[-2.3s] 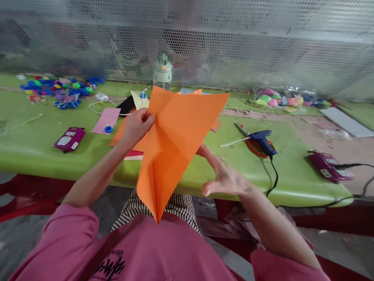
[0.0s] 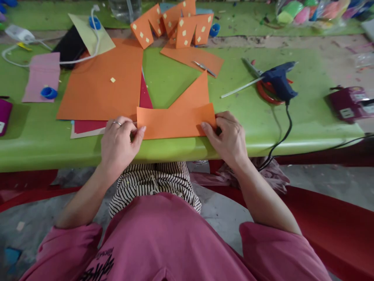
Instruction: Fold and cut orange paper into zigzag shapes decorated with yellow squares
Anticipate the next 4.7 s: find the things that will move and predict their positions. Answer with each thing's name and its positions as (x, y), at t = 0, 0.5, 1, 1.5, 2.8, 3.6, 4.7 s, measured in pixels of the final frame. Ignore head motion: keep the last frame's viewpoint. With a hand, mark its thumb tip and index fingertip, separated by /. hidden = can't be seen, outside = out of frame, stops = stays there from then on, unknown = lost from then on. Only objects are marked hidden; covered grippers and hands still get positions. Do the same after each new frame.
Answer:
left hand: (144, 128)/(135, 136) (145, 127)/(137, 136) (144, 126)/(137, 135) (144, 127)/(136, 137) (195, 161)/(188, 131) (170, 147)/(168, 132) (97, 158)/(98, 151)
right hand: (203, 123)/(218, 134) (201, 118)/(215, 128) (201, 118)/(215, 128) (201, 117)/(212, 128) (187, 148)/(187, 126) (180, 155)/(173, 141) (167, 164)/(160, 152)

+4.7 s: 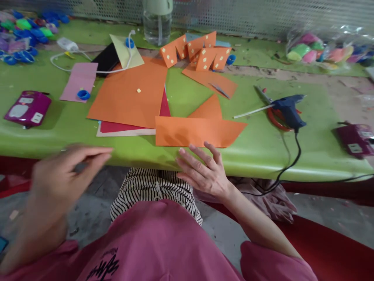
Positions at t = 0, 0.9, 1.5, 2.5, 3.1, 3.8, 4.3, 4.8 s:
orange paper sheet with a pointed corner: (198, 129) (198, 129) (195, 128) (188, 111) (170, 146) (200, 151) (196, 145) (198, 145)
left hand: (121, 158)/(122, 152) (174, 164)/(174, 167) (160, 154)/(158, 150) (153, 66)/(149, 70) (133, 53)/(136, 74) (202, 158)/(203, 131) (189, 137)/(185, 113) (187, 138)/(185, 112)
right hand: (178, 173)/(174, 161) (175, 194)/(168, 180) (199, 155)/(197, 143) (215, 129)/(212, 130) (202, 135)/(202, 150) (211, 139)/(207, 127) (206, 145)/(203, 131) (200, 154)/(210, 132)

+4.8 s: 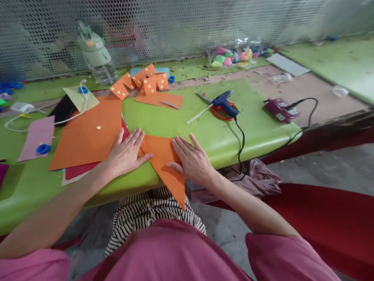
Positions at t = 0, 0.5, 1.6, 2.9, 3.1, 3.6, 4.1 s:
orange paper sheet with a pointed corner: (164, 156) (168, 155) (135, 191) (124, 166) (109, 165) (113, 169) (128, 149)
left hand: (152, 153)/(145, 131) (148, 142)/(145, 129) (82, 176)/(91, 182) (125, 156)/(109, 122) (100, 139)/(104, 131) (102, 126)/(108, 133) (131, 122)/(132, 125)
right hand: (167, 164)/(170, 142) (178, 144)/(179, 132) (157, 161)/(163, 166) (134, 155)/(140, 158) (135, 161)/(144, 166) (130, 162)/(147, 169) (165, 102)/(166, 99)

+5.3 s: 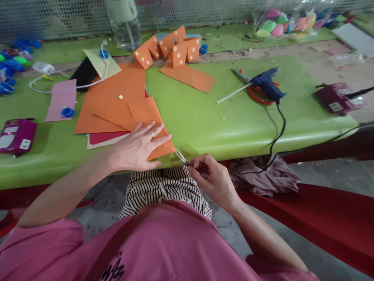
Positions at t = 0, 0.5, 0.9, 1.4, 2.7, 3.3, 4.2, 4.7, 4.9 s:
orange paper sheet with a pointed corner: (143, 119) (144, 118) (148, 122) (152, 119) (151, 119) (160, 134) (164, 140) (166, 141) (169, 144)
small metal snips: (182, 158) (193, 152) (187, 150) (183, 149) (183, 144) (186, 154) (184, 156) (185, 146) (191, 149)
left hand: (160, 161)/(168, 134) (171, 146)/(174, 132) (176, 165)/(177, 137) (165, 139)/(162, 122) (172, 149)/(167, 125) (172, 146)/(173, 126) (173, 149)/(174, 131) stops
right hand: (188, 167)/(195, 168) (200, 163)/(208, 166) (192, 158)/(196, 159) (182, 160)/(184, 168) (188, 154)/(190, 171) (190, 163)/(197, 183) (187, 167)/(195, 182) (192, 159)/(197, 176) (195, 158)/(198, 175)

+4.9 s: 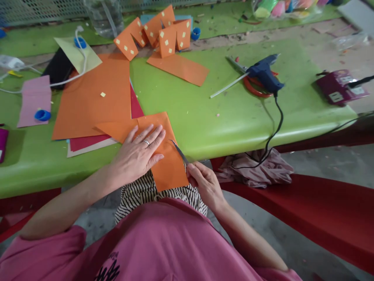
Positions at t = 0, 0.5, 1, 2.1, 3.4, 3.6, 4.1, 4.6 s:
orange paper sheet with a pointed corner: (158, 144) (161, 144) (159, 134) (156, 133) (156, 126) (152, 126) (146, 131) (152, 124)
orange paper strip: hidden hidden hidden hidden hidden hidden (178, 96) (182, 61)
small metal snips: (179, 152) (177, 144) (174, 125) (165, 116) (178, 95) (182, 96) stops
left hand: (161, 153)/(164, 132) (162, 154)/(163, 132) (166, 141)/(166, 125) (164, 142)/(165, 125) (166, 140)/(165, 120) (150, 129)/(145, 107) (131, 132)/(125, 116) (132, 130)/(125, 130)
right hand: (185, 159)/(190, 176) (184, 155)/(193, 170) (182, 128)/(181, 130) (173, 117)/(175, 121) (184, 97)/(182, 95) (163, 148)/(165, 125) (206, 91)/(198, 87) (191, 69)/(191, 70)

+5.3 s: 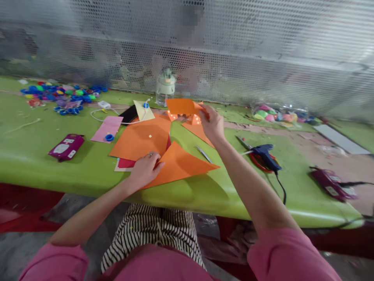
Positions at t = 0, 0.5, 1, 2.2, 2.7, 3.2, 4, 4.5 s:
orange paper sheet with a pointed corner: (177, 164) (180, 169) (180, 162) (167, 154) (168, 156) (169, 162) (169, 164) (167, 165)
orange paper strip: (182, 106) (135, 81) (130, 98) (118, 107) stops
left hand: (161, 161)/(158, 162) (168, 166)/(166, 165) (163, 161)/(162, 161) (154, 148)/(153, 129) (167, 169)/(165, 168) (167, 176)/(163, 177) (160, 175)/(156, 177) (146, 173)/(142, 174)
right hand: (200, 112)/(196, 105) (150, 83)/(147, 78) (138, 98)/(140, 96) (188, 158)/(185, 144) (181, 166)/(181, 159) (179, 178)/(177, 179) (176, 178)/(178, 181) (176, 177)/(180, 180)

